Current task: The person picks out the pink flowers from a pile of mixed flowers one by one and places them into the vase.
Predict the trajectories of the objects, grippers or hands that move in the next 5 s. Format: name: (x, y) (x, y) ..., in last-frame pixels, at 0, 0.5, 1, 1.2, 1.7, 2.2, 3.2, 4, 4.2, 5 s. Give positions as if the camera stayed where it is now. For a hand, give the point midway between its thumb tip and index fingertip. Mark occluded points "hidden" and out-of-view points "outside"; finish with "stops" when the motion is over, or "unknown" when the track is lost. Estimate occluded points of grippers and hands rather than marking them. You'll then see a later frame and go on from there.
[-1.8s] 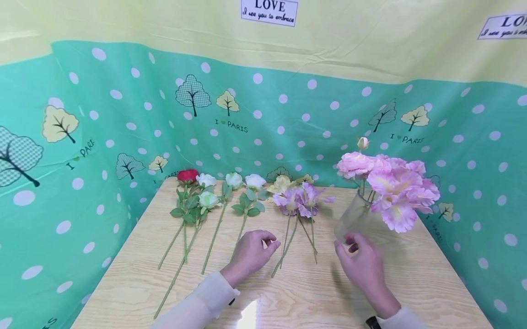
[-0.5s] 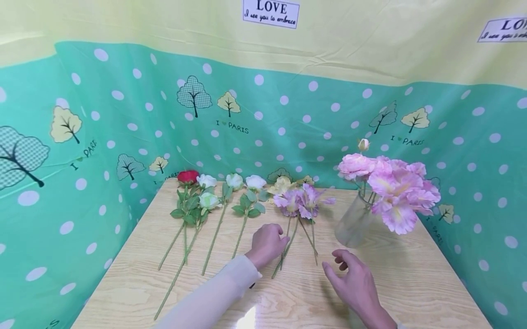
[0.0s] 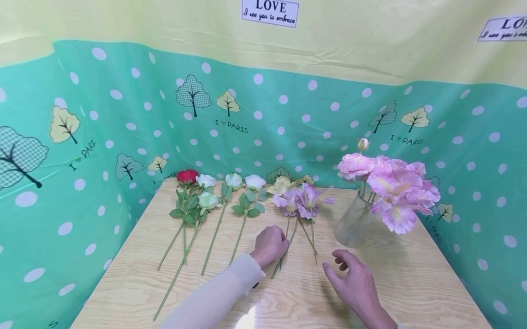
pink flower with green stem: (287, 204) (284, 200) (281, 194) (281, 191) (282, 190) (287, 192) (307, 202) (327, 214) (329, 215) (330, 219)
left hand: (280, 246) (281, 244) (278, 238) (277, 237) (276, 238) (277, 242) (285, 251) (297, 260) (299, 262) (303, 260)
right hand: (326, 263) (327, 263) (325, 262) (325, 262) (325, 262) (323, 261) (318, 260) (312, 251) (311, 246) (316, 242)

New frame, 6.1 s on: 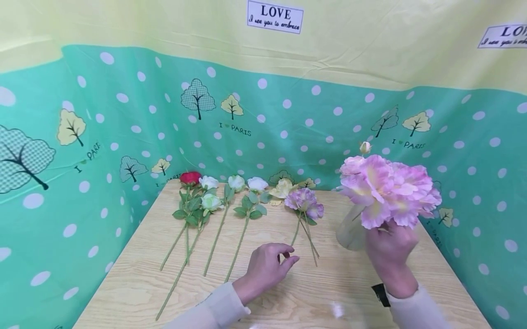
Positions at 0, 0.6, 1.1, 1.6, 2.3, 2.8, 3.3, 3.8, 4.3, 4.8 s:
pink flower with green stem: hidden hidden (381, 183) (381, 185) (386, 191) stops
left hand: (295, 257) (294, 257) (295, 258) (296, 258) (295, 258) (295, 257) (294, 252) (297, 248) (301, 241) (308, 241)

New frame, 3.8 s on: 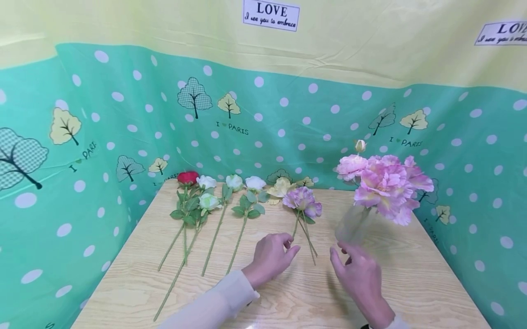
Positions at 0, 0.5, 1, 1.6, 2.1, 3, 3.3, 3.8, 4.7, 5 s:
pink flower with green stem: (302, 202) (302, 202) (302, 202) (302, 202) (301, 202) (303, 197) (302, 192) (303, 191) (304, 195) (305, 198)
left hand: (295, 247) (299, 240) (306, 240) (310, 241) (310, 240) (298, 241) (294, 238) (296, 241) (291, 248) (287, 253)
right hand: (335, 249) (328, 261) (328, 266) (329, 268) (329, 268) (330, 268) (329, 267) stops

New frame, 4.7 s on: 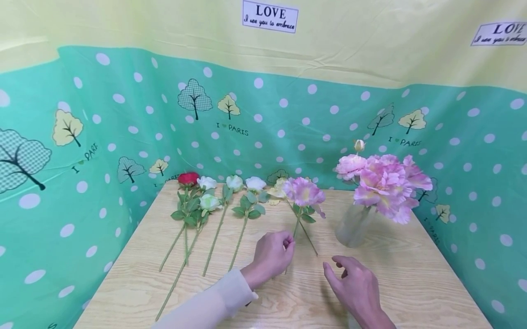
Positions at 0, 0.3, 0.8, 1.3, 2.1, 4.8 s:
pink flower with green stem: (304, 195) (305, 197) (314, 207) (327, 218) (334, 231) (405, 216)
left hand: (291, 248) (288, 252) (291, 259) (295, 262) (297, 263) (275, 250)
right hand: (327, 266) (326, 265) (319, 264) (310, 258) (314, 249) (408, 219)

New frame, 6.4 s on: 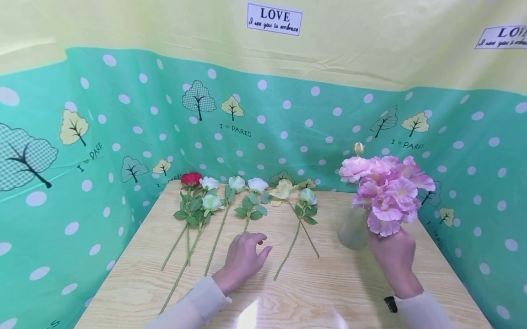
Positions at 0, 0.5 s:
left hand: (266, 246) (253, 243)
right hand: (376, 233) (359, 233)

